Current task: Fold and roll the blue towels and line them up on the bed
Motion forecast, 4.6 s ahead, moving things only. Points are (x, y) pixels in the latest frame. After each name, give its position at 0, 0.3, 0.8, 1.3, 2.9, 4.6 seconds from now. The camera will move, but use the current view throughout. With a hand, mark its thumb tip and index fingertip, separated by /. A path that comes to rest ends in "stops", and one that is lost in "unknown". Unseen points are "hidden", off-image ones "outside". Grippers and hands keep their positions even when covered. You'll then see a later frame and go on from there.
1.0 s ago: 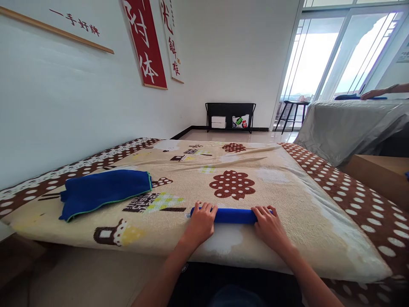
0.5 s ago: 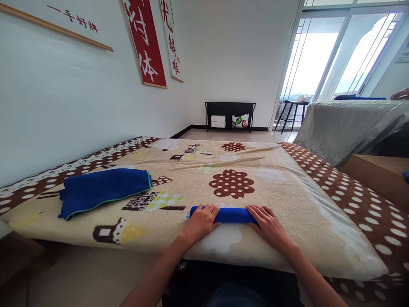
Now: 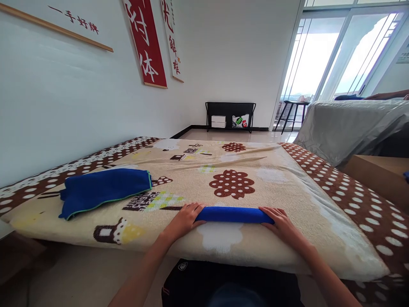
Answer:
rolled blue towel: (233, 214) (233, 214) (258, 197) (256, 197) (360, 159) (317, 190)
left hand: (206, 221)/(208, 208) (202, 219)/(204, 207) (229, 231)/(227, 215) (252, 246)/(246, 224) (256, 251)/(250, 224) (142, 166)/(142, 165)
right hand: (264, 223)/(259, 208) (265, 221)/(259, 209) (271, 179)/(274, 171) (251, 173)/(256, 165) (357, 154)/(377, 158) (333, 206)/(341, 198)

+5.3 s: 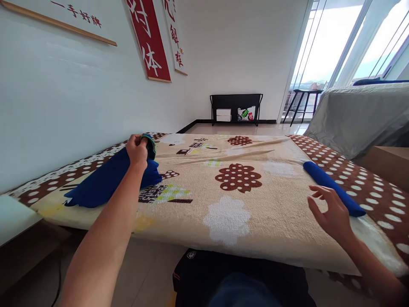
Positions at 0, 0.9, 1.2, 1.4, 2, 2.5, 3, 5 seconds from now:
blue towel with green trim: (116, 173) (226, 188) (227, 188) (226, 188) (226, 188) (260, 207) (255, 210) (240, 200)
left hand: (147, 137)/(144, 139) (253, 207)/(250, 211) (256, 210)/(245, 219) (256, 205)/(245, 217) (261, 217)/(245, 227) (211, 179)/(212, 188) (162, 165)/(162, 176) (159, 215)/(158, 217)
right hand: (310, 200)/(311, 188) (263, 221)/(267, 226) (256, 231)/(251, 229) (256, 223)/(252, 215) (258, 220)/(256, 225) (310, 203)/(311, 202) (358, 183)/(357, 180) (345, 224)/(346, 224)

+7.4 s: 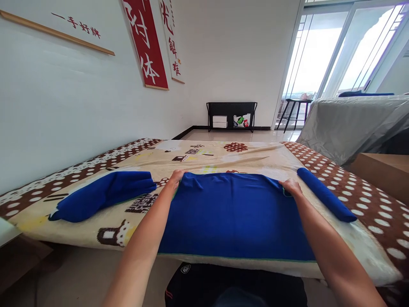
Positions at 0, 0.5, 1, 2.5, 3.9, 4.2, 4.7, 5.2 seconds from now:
left hand: (189, 168)/(189, 168) (185, 163)/(184, 162) (187, 161)/(186, 160) (148, 235)/(144, 239) (175, 232)/(172, 217) (183, 219)/(181, 202) (212, 186)/(209, 180) (220, 182)/(219, 176)

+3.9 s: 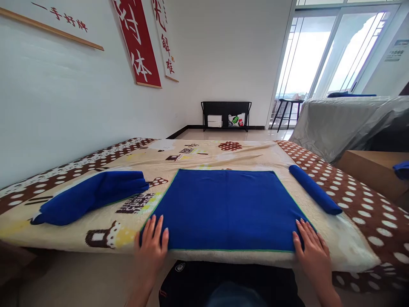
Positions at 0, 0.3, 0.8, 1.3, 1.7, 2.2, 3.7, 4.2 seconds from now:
left hand: (169, 231)/(165, 216) (177, 217)/(174, 201) (207, 185)/(204, 179) (215, 181)/(214, 174) (202, 178)/(199, 174) (227, 182)/(225, 177) (203, 177)/(201, 171) (211, 189)/(212, 182)
right hand: (294, 238)/(297, 222) (271, 217)/(275, 201) (251, 186)/(252, 180) (233, 186)/(234, 179) (256, 182)/(259, 176) (227, 184)/(229, 178) (263, 176)/(267, 171) (258, 188)/(258, 182)

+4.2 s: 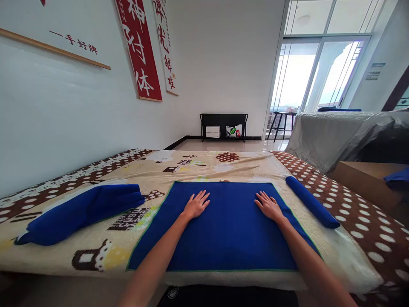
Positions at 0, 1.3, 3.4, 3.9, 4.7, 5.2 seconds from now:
blue towel with green trim: (226, 223) (225, 223) (225, 222) (223, 225) (242, 211) (229, 170)
left hand: (209, 202)/(210, 194) (168, 242)/(169, 225) (224, 188)/(221, 184) (225, 181)/(222, 178) (202, 147)/(201, 148) (179, 137)/(173, 134)
right hand: (256, 201)/(257, 194) (297, 248)/(298, 230) unknown

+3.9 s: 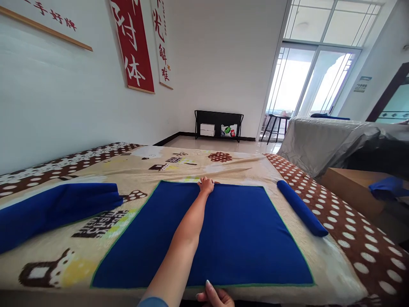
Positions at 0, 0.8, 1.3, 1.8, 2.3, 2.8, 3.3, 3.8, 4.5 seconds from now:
blue towel with green trim: (210, 230) (230, 220) (219, 174) (212, 167) (214, 173) (221, 187) (218, 219) (218, 227) (219, 227)
left hand: (215, 183)/(211, 180) (191, 145)/(191, 147) (163, 133)/(157, 130) (160, 134)/(154, 131) (168, 138)/(163, 135) (162, 183)/(159, 177) (158, 251)/(160, 242) (145, 256)/(143, 251) (212, 230)/(220, 213)

